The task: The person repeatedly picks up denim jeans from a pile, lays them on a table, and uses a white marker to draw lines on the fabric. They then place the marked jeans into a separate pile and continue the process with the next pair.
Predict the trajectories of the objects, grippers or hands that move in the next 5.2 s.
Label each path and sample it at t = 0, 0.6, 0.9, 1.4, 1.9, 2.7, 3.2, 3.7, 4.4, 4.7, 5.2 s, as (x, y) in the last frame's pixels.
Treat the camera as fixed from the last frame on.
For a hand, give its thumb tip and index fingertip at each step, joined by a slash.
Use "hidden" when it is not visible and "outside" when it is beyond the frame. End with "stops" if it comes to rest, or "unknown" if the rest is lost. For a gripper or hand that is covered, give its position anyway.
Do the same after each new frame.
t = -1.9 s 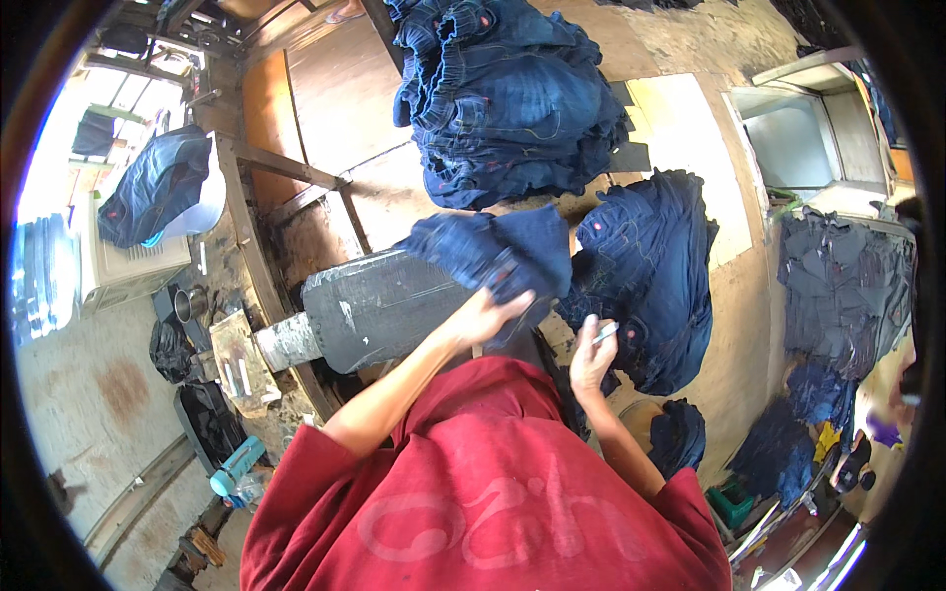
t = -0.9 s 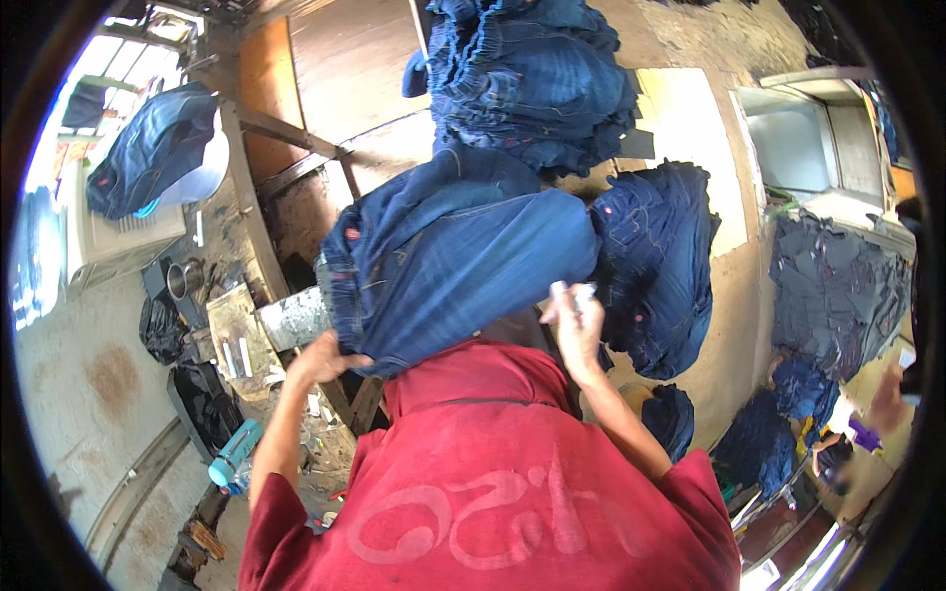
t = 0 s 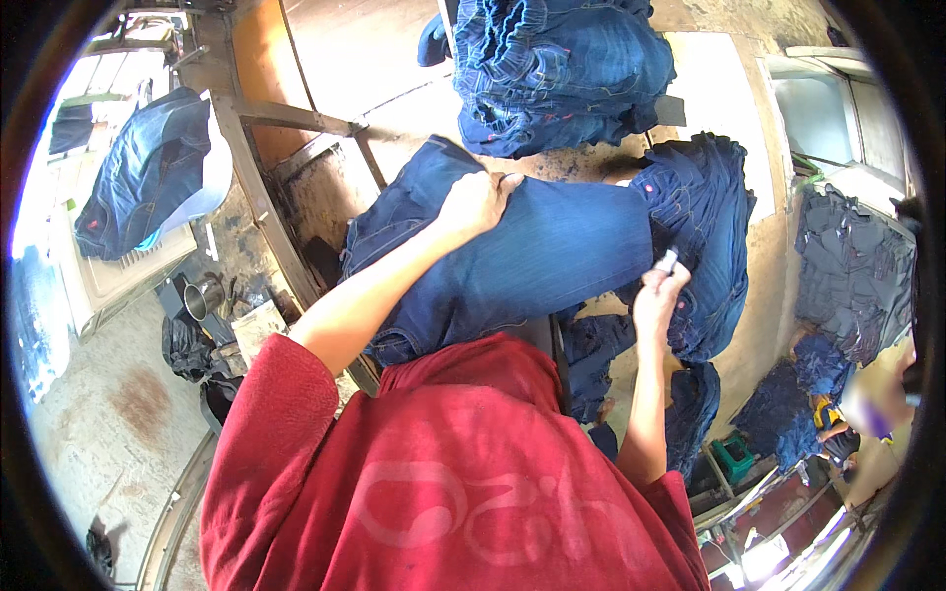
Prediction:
blue denim jeans: (503, 259) (503, 234) (501, 250) (503, 247) (504, 247) (508, 246) (508, 248) (497, 257) (497, 257) (498, 253) (502, 261)
small white marker: (667, 262) (485, 247) (512, 301) (501, 273) (507, 281) (511, 280) (514, 280) (547, 277) (556, 264) (560, 263) (558, 275)
left hand: (522, 179)/(493, 194) (513, 158)/(509, 149) (515, 156)/(508, 147) (515, 157)/(510, 148) (514, 157)/(510, 148) (516, 156)/(511, 147) (515, 159)/(507, 149) (484, 203)/(464, 195) (490, 297)/(479, 282) (535, 314)/(509, 258) (503, 297)/(506, 307)
right hand: (656, 262)/(664, 264) (487, 260)/(486, 246) (513, 306)/(509, 294) (503, 287)/(502, 282) (511, 297)/(509, 292) (516, 290)/(514, 287) (514, 287)/(513, 283) (532, 279)/(548, 264) (537, 266)/(545, 259) (538, 264)/(544, 258) (537, 280)/(544, 271)

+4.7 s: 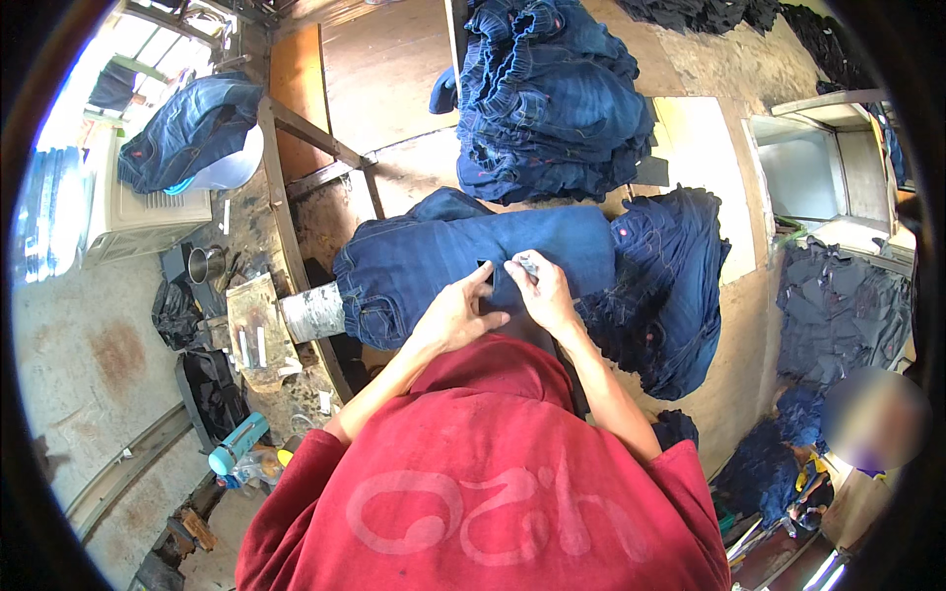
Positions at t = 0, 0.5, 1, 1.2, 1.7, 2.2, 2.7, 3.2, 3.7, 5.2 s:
blue denim jeans: (473, 254) (476, 261) (480, 259) (479, 259) (475, 256) (482, 255) (481, 268) (566, 249) (791, 165) hidden
blue denim jeans: hidden hidden hidden hidden hidden hidden (778, 280) (778, 280) (778, 280) (722, 242)
small white marker: (526, 266) (525, 277) (521, 284) (521, 286) (522, 272) (503, 305) (636, 267) (707, 288) (883, 325) (637, 285)
left hand: (502, 311)/(483, 263) (474, 293)/(476, 303) (476, 305)/(473, 314) (477, 305)/(473, 313) (468, 328)/(469, 282) (462, 337)/(468, 276) (356, 236)/(315, 238) (468, 229)/(469, 227) (751, 50)/(744, 37) (633, 181)/(649, 188)
right hand: (507, 264)/(513, 262) (505, 279)/(513, 275) (503, 287)/(510, 284) (502, 287)/(509, 286) (522, 279)/(530, 276) (508, 299)/(523, 304) (628, 247)/(623, 266) (693, 263)/(690, 275) (888, 288)/(884, 270) (635, 291)/(646, 278)

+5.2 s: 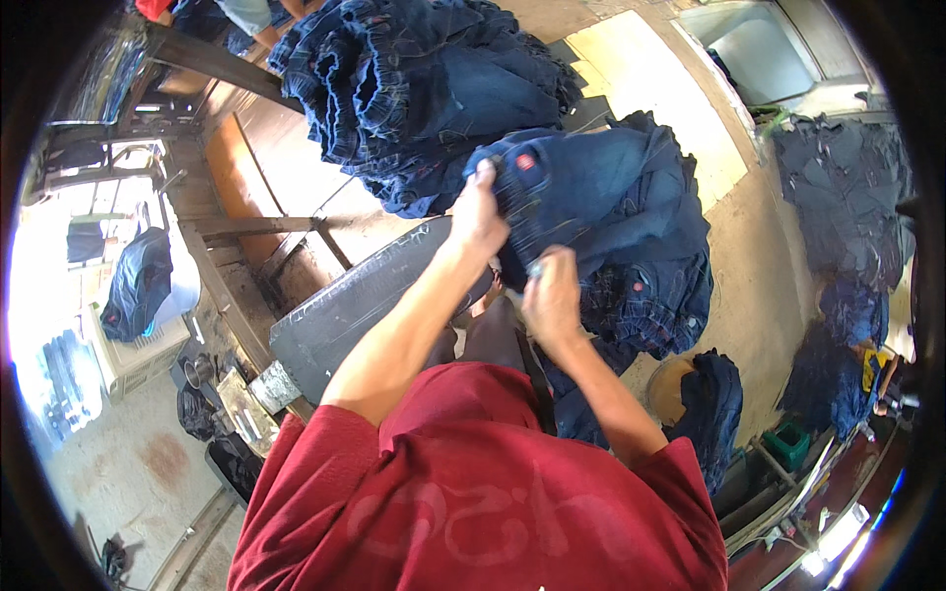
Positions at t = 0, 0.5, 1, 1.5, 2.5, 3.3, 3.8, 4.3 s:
blue denim jeans: (576, 192) (389, 308) (390, 291) (372, 288) (416, 281) (346, 317) stops
small white marker: (535, 270) (537, 280) (579, 243) (684, 146) (732, 305) hidden hidden (694, 282)
left hand: (486, 158)/(512, 154) (254, 326)/(260, 326) (407, 323)/(399, 286) (515, 294)/(519, 248) (379, 325)/(366, 293) (200, 558)/(193, 563) outside (196, 287)/(189, 276)
right hand: (538, 277)/(541, 259) (527, 238)/(527, 260) (596, 184)/(570, 185) (586, 136)/(602, 137) (680, 274)/(696, 286) unknown

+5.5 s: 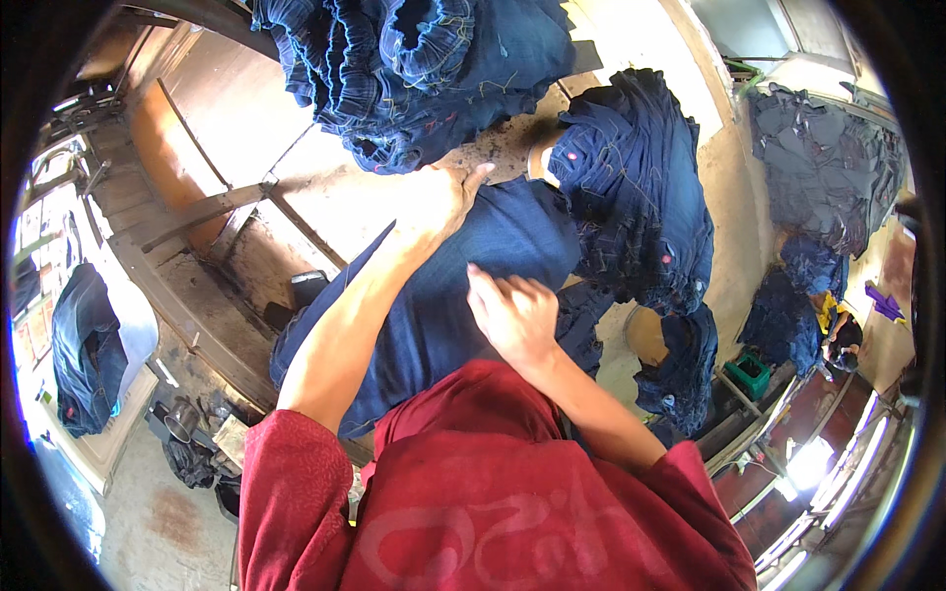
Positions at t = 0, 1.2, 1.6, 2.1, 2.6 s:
small white marker: (471, 267) (490, 281) (488, 274) (488, 262) (618, 259)
left hand: (489, 171)/(455, 193) (483, 167)/(454, 194) (484, 168)/(455, 193) (482, 166)/(455, 194) (414, 199)/(392, 208)
right hand: (478, 289)/(474, 274) (490, 287)/(486, 279) (489, 281)/(488, 278) (491, 276)/(490, 271) (594, 249)/(588, 257)

